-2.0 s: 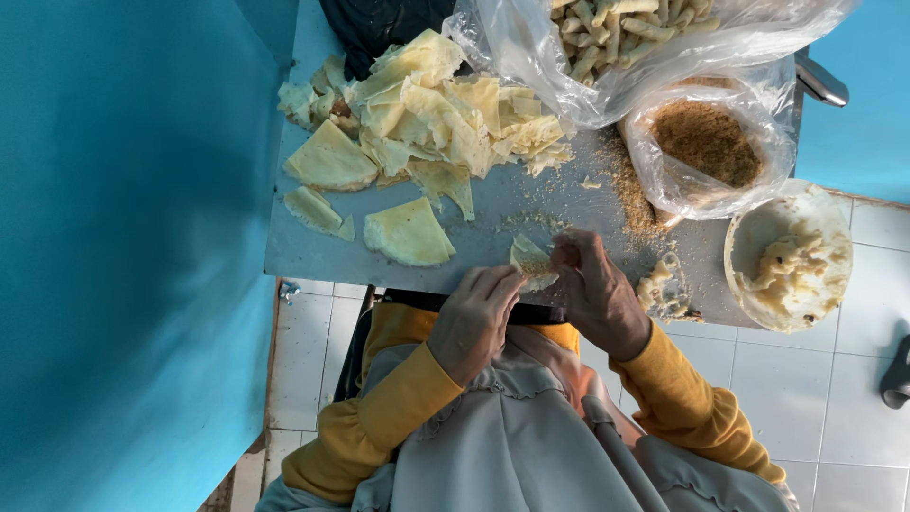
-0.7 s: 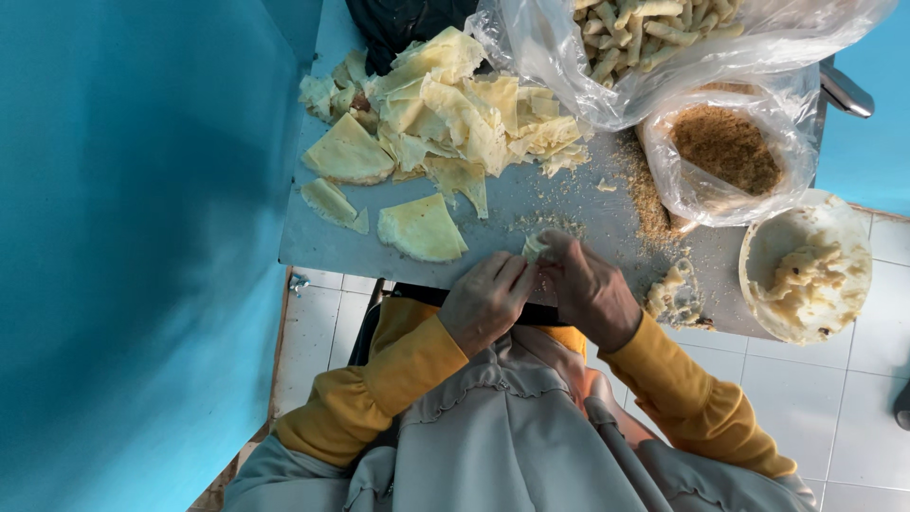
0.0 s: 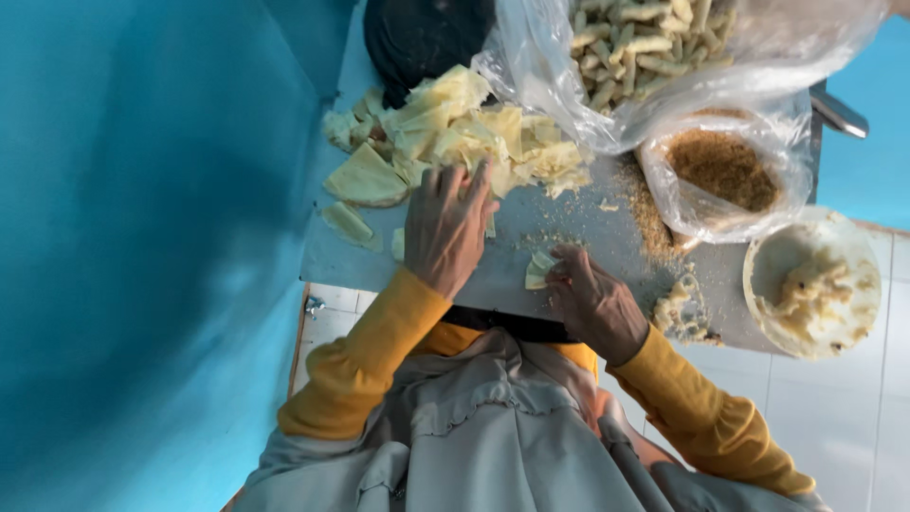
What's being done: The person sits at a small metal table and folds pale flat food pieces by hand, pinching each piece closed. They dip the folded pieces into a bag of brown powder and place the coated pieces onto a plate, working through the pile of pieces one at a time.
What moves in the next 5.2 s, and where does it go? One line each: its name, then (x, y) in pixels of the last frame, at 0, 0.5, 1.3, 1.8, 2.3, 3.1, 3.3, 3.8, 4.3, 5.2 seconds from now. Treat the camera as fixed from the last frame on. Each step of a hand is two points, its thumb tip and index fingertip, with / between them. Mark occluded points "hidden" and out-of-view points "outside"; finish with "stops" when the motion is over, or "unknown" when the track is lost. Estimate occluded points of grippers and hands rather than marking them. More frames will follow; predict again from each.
pale triangular pastry wrapper: (539, 270) (541, 274) (541, 277) (545, 272) (543, 267) (542, 248) hidden hidden hidden hidden
pale triangular pastry wrapper: hidden hidden hidden hidden hidden hidden (449, 249) (433, 238) (425, 248) (559, 224)
left hand: (492, 205)/(485, 162) (539, 298)/(536, 289) (529, 284)/(531, 280) (526, 302)/(526, 290) (530, 293)/(531, 283) (525, 263)/(509, 211) (441, 262)/(437, 226) (411, 257)/(413, 226) (409, 261)/(415, 246) (440, 261)/(439, 234)
right hand: (557, 291)/(557, 253) (557, 291)/(560, 262) (557, 285)/(561, 241) (557, 308)/(558, 273) (561, 294)/(554, 260) (559, 271)/(559, 206) (565, 220)/(571, 170) (434, 278)/(426, 221) (431, 263)/(437, 206) (579, 212)/(588, 154)

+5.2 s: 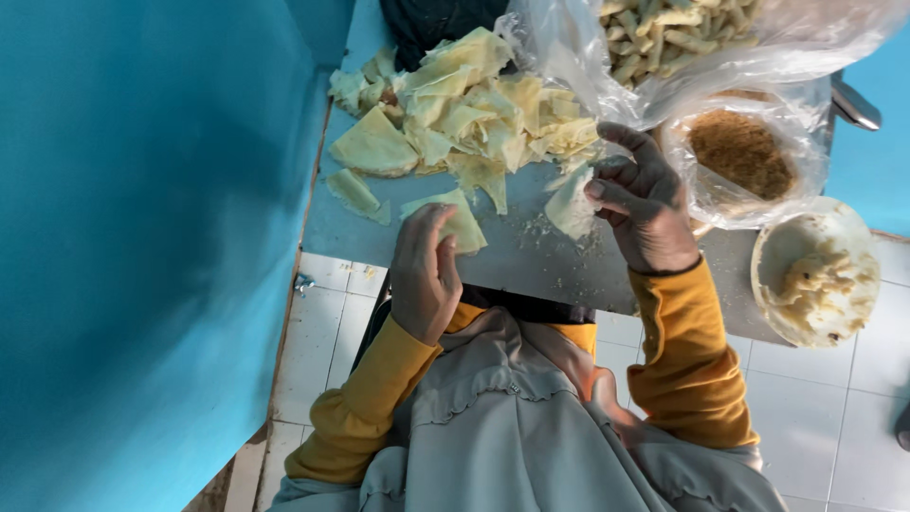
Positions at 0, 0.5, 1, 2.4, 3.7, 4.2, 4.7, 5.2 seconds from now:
pale triangular pastry wrapper: (570, 203) (534, 227) (631, 219) (548, 271) (544, 269) (544, 269) (553, 267) (554, 266)
left hand: (448, 236)/(450, 207) (510, 236)/(520, 195) (467, 187)/(450, 136) (523, 301)/(538, 280) (520, 288)/(525, 271) (520, 270)/(511, 260) (523, 266)/(519, 260) (519, 286)/(541, 264)
right hand: (594, 191)/(604, 132) (548, 236)/(565, 185) (637, 241)/(698, 195) (577, 280)/(546, 239) (748, 183)/(754, 162) (552, 268)/(565, 239) (591, 279)/(596, 265) (586, 275)/(594, 245)

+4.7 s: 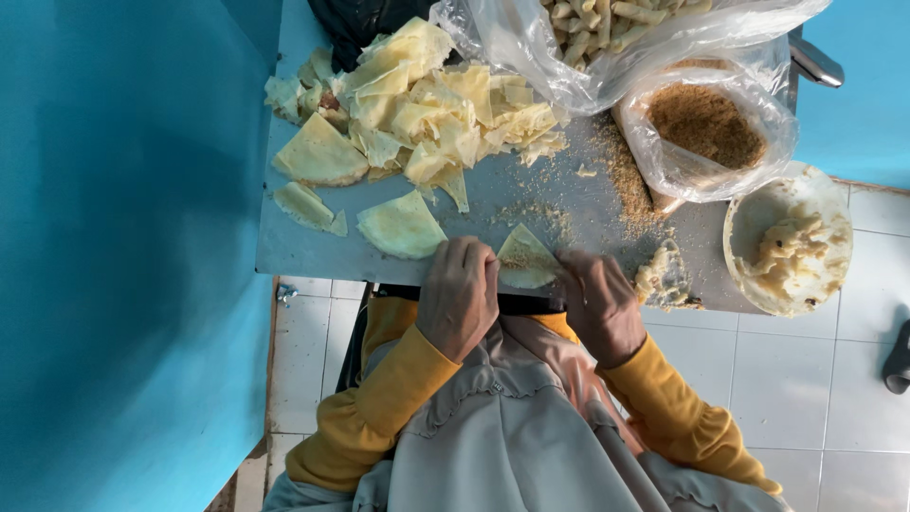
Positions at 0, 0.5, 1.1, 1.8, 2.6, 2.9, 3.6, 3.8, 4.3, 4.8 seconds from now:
pale triangular pastry wrapper: (526, 259) (526, 258) (521, 252) (516, 246) (518, 244) (520, 244) (521, 238) (520, 238) (513, 223) hidden
left hand: (494, 262)/(488, 257) (491, 284)/(511, 259) (497, 292)/(507, 269) (507, 281)/(517, 256) (505, 274)/(508, 264) (506, 244)/(509, 240) (508, 260)/(508, 246) (504, 279)/(505, 243) (477, 245)/(458, 193) (391, 248)/(390, 205)
right hand: (564, 268)/(567, 254) (559, 265)/(564, 233) (540, 272)/(547, 242) (536, 265)/(530, 235) (539, 269)/(533, 238) (541, 247)/(535, 209) (537, 251)/(537, 215) (542, 266)/(535, 233) (533, 251)/(529, 188) (469, 220)/(451, 169)

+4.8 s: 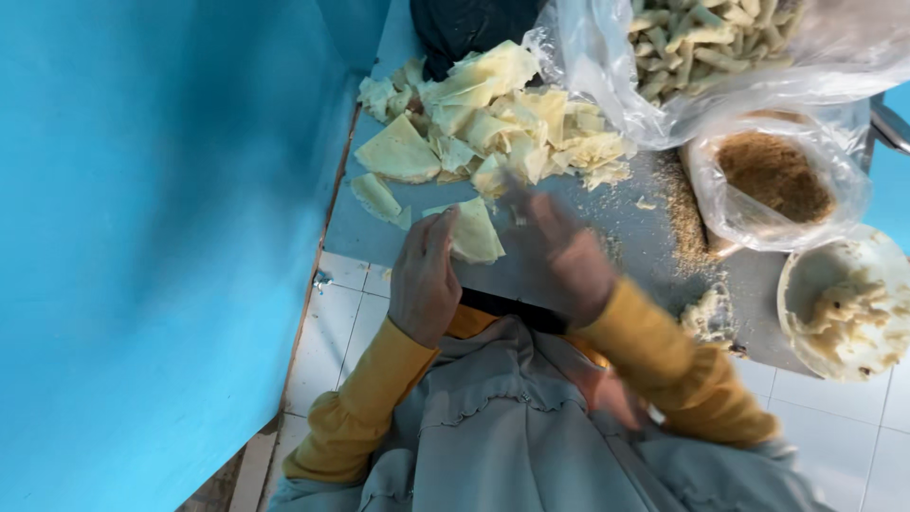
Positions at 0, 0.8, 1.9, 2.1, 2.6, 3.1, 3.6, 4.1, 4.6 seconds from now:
pale triangular pastry wrapper: (471, 230) (454, 221) (493, 176) (581, 188) (566, 289) stops
left hand: (445, 249)/(452, 208) (464, 260)/(462, 241) (445, 271)/(448, 249) (450, 266)/(448, 247) (526, 310)/(540, 287) stops
right hand: (523, 233)/(517, 182) (479, 224)/(484, 173) (488, 208)/(493, 164) (591, 217)/(608, 169) (728, 348)/(700, 303) (727, 346)/(715, 330) (584, 303)/(570, 261) (596, 315)/(578, 284) (771, 191)/(758, 167)

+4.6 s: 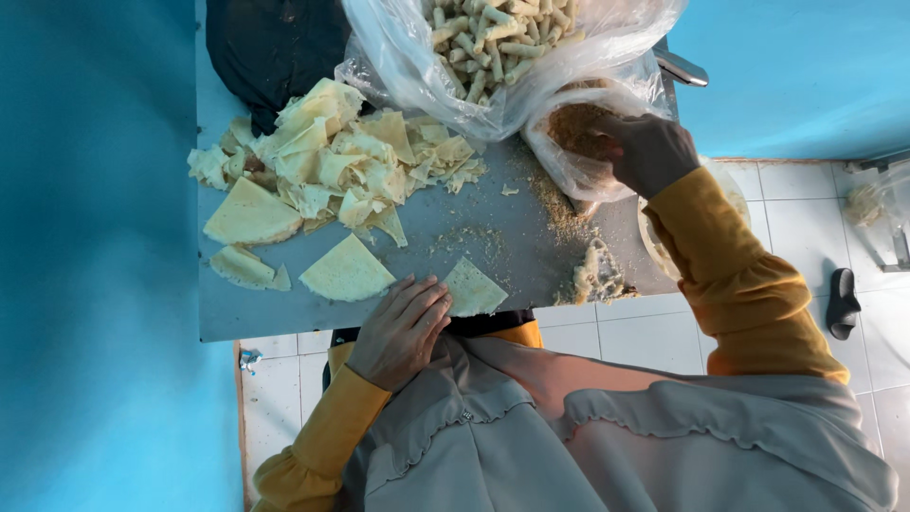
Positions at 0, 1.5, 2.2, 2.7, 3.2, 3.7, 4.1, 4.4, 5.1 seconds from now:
left hand: (445, 320)/(449, 299) (452, 308)/(445, 297) (456, 323)/(465, 294) (470, 319)/(464, 292) (453, 315)/(458, 296) (461, 313)/(460, 292) (462, 304)/(462, 290) (463, 311)/(464, 290) (461, 303)/(461, 286)
right hand: (613, 145)/(595, 127) (512, 292)/(511, 269) (506, 295)/(499, 261) (482, 297)/(479, 261) (479, 317)/(473, 275) (471, 297)/(467, 255) (476, 290)/(472, 249) (484, 301)/(479, 269) (483, 298)/(478, 264)

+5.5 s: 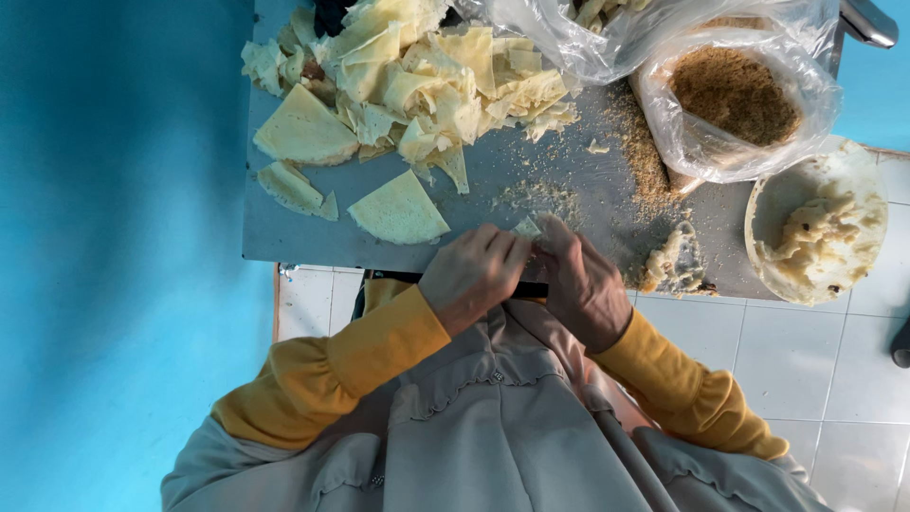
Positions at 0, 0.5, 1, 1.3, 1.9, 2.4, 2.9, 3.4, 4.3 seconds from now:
pale triangular pastry wrapper: hidden hidden hidden (393, 211) (393, 211) (395, 204) (391, 206) (392, 205) (520, 226)
left hand: (508, 260)/(512, 246) (511, 263)/(510, 252) (524, 278)/(503, 235) (513, 247)/(487, 181) (383, 217)/(367, 173) (393, 237)/(397, 218) (409, 251)/(413, 223) (395, 253)/(401, 223) (508, 227)/(517, 200)
right hand: (541, 257)/(549, 216) (541, 254)/(551, 211) (537, 281)/(545, 228) (554, 243)/(544, 181) (431, 250)/(411, 187) (426, 204)/(416, 154) (426, 202)/(422, 158) (418, 221)/(409, 172) (541, 235)/(563, 171)

